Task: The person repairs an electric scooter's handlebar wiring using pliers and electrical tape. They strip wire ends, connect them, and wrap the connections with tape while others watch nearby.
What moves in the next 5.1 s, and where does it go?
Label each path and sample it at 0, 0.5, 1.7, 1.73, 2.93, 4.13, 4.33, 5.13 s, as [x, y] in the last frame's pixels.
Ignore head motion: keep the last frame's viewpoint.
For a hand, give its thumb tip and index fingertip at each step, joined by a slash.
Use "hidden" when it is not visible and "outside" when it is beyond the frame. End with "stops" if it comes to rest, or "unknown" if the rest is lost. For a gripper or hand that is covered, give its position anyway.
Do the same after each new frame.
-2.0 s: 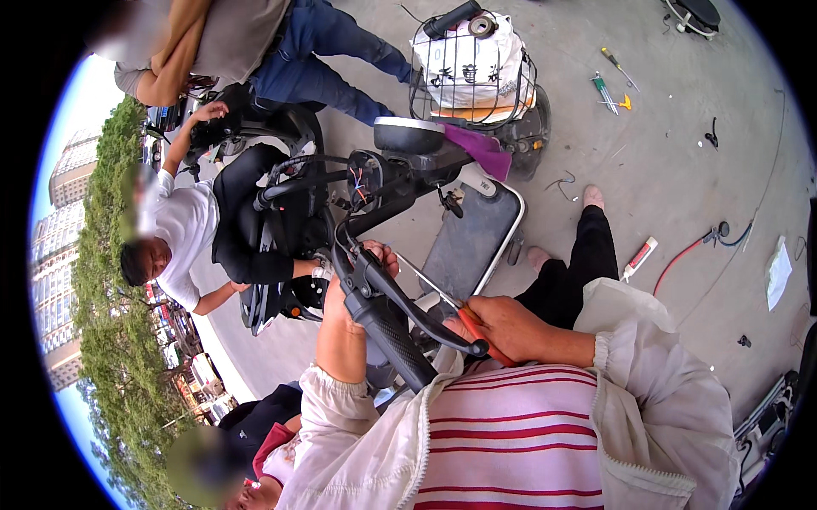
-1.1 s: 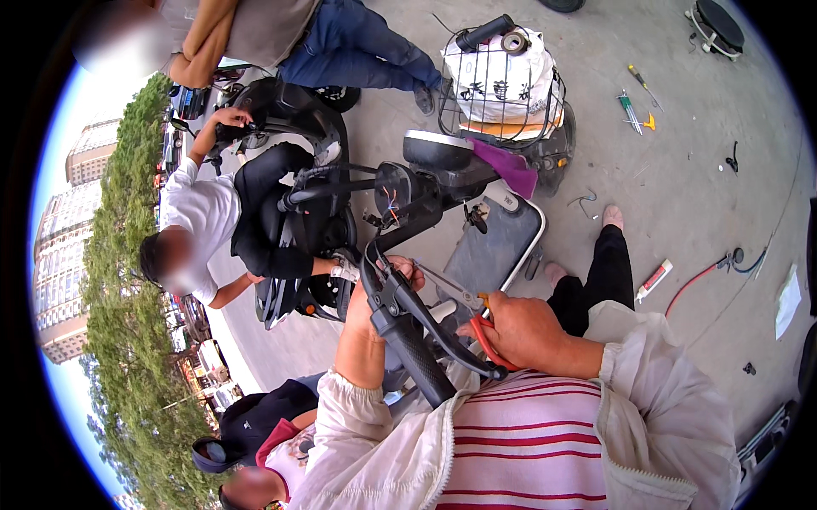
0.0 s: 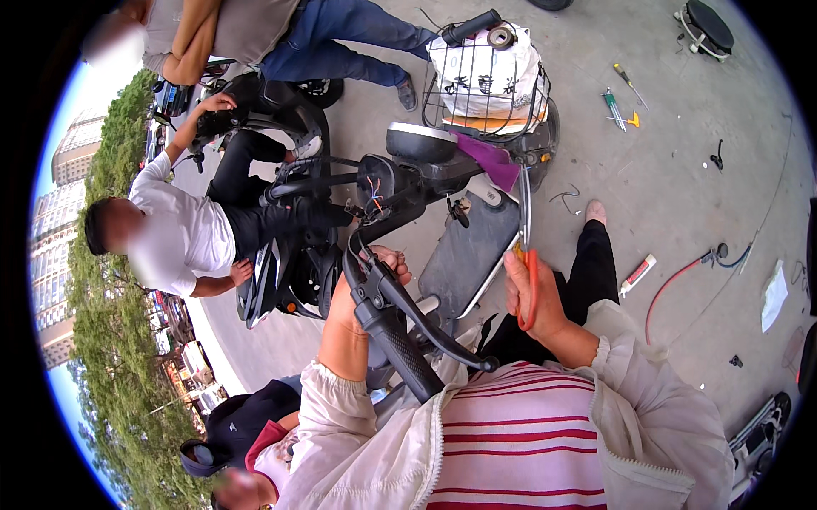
orange-handled scissors: [527, 255] [460, 310] [457, 308] [457, 308] [450, 310] [525, 258] [542, 233] [491, 92]
left hand: [384, 260]/[388, 262] [380, 261]/[388, 265] [385, 259]/[384, 262] [385, 260]/[384, 262] [376, 251]/[379, 258] [374, 262]/[383, 262] [374, 272]/[386, 265] [492, 371]/[495, 365]
right hand: [510, 258]/[514, 280] [450, 334]/[481, 313] [444, 327]/[480, 310] [445, 327]/[480, 310] [435, 329]/[465, 320] [514, 254]/[526, 279] [531, 233]/[549, 248] [509, 85]/[507, 82]

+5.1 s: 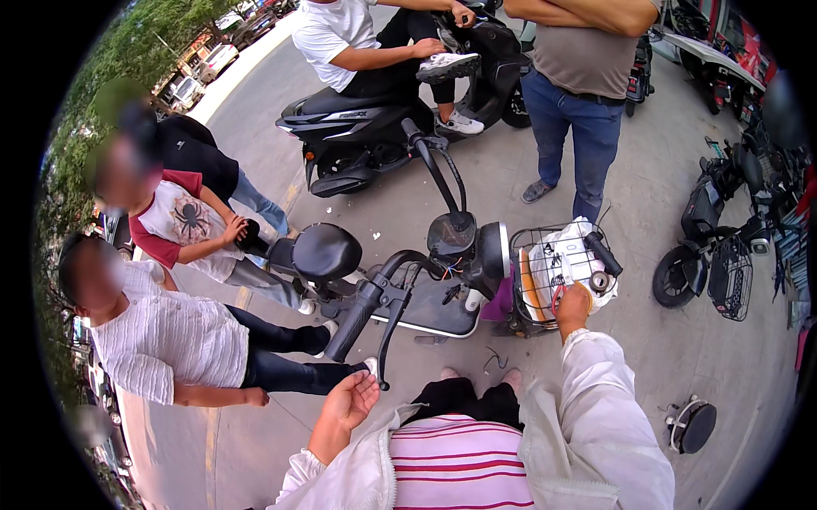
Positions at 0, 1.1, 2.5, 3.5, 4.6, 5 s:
thin black handlebar wires: hidden [436, 270] [440, 272] [435, 270] [428, 282] [426, 290]
left hand: [359, 372]/[365, 372] [431, 282]/[445, 280] [433, 280]/[433, 269] [435, 272]/[439, 278] [407, 297]/[412, 295] [417, 299]/[421, 298]
right hand: [571, 295]/[573, 292] [450, 263]/[443, 258] [452, 265]/[449, 264] [451, 262]/[448, 251] [447, 280]/[445, 277] [435, 283]/[434, 282]

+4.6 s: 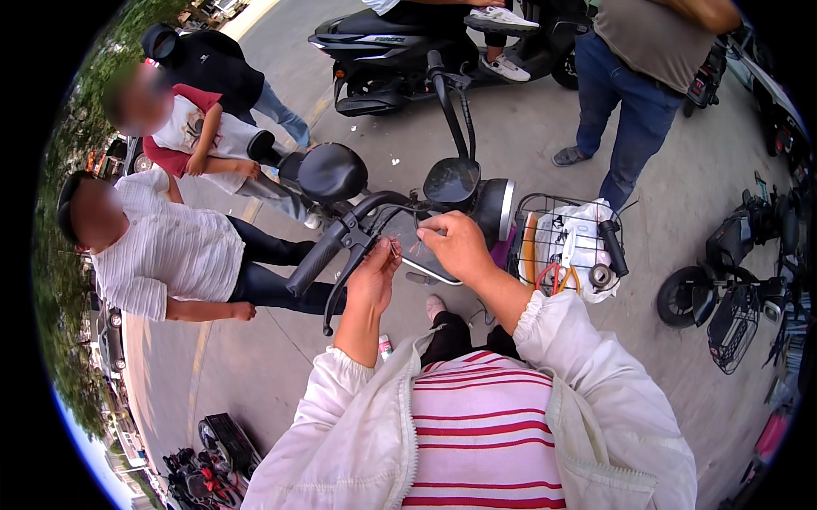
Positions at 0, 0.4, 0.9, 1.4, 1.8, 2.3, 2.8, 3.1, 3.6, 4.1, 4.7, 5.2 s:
thin black handlebar wires: [406, 229] [402, 238] [401, 246] [393, 244] [416, 248] [411, 241] [410, 241] [409, 243] [412, 247] [402, 249] [391, 254] [403, 244]
left hand: [382, 240]/[388, 239] [390, 245]/[394, 245] [393, 248]/[397, 253] [392, 252]/[392, 258] [394, 253]/[396, 255] [397, 248]/[405, 246] [398, 245]/[406, 242] [397, 246]/[405, 243] [400, 246]/[405, 242] [399, 248]/[401, 247] [396, 254]/[391, 254] [401, 252]/[402, 248]
right hand: [424, 233]/[424, 228] [412, 232]/[414, 230] [416, 252]/[410, 243] [407, 249]/[404, 244] [440, 245]/[441, 235] [419, 247]/[418, 242] [418, 248]/[416, 245] [419, 248]/[419, 243] [421, 246]/[419, 248] [415, 253]/[408, 243] [408, 260]/[397, 245] [409, 247]/[411, 247]

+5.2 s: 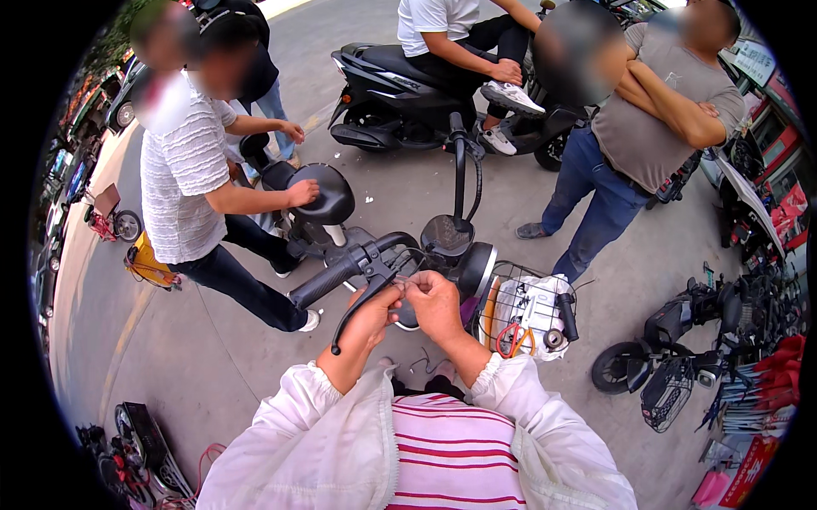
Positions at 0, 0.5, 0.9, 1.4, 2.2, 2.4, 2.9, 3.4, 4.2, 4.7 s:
right hand: [409, 285]/[409, 286] [416, 282]/[417, 287] [418, 292]/[413, 284] [418, 290]/[413, 283] [415, 280]/[415, 285] [420, 283]/[419, 288] [418, 289]/[419, 285] [421, 287]/[427, 282] [422, 286]/[423, 284] [420, 279]/[416, 286]

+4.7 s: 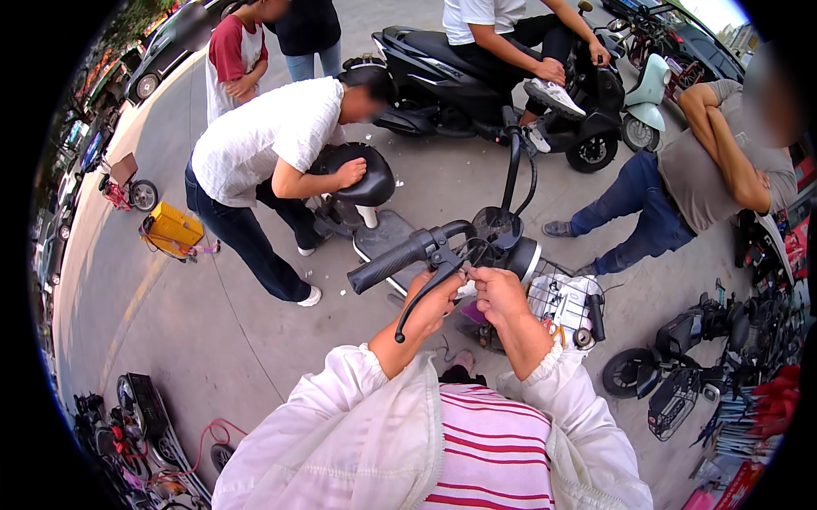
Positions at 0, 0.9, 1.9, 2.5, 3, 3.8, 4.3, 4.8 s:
left hand: [463, 274]/[464, 274] [455, 283]/[455, 282] [460, 278]/[458, 278] [458, 281]/[459, 278] [462, 278]/[462, 276] [453, 298]/[454, 282] [449, 284]/[448, 266] [452, 283]/[447, 279]

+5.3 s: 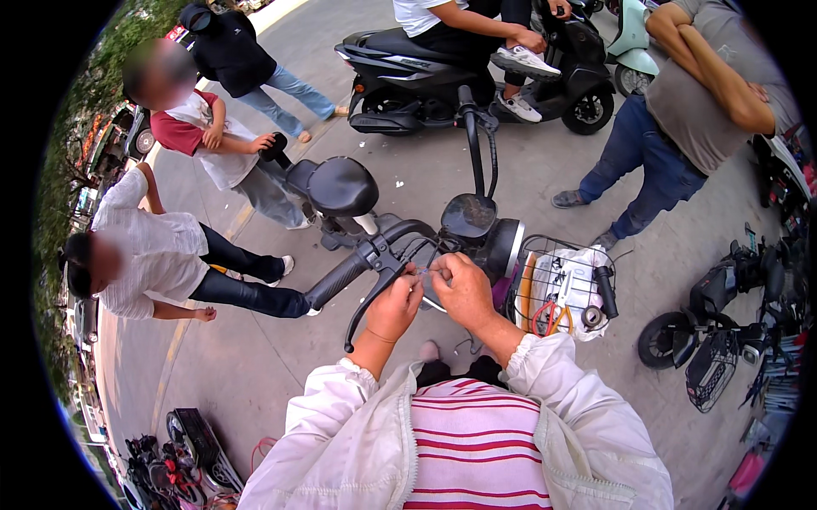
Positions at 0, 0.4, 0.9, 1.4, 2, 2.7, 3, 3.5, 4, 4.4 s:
right hand: [435, 274]/[438, 268] [436, 274]/[439, 269] [426, 274]/[430, 272] [425, 274]/[436, 272] [423, 274]/[432, 277] [423, 275]/[422, 268] [426, 269]/[430, 264] [454, 252]/[452, 253] [443, 267]/[445, 256] [438, 268]/[441, 264]

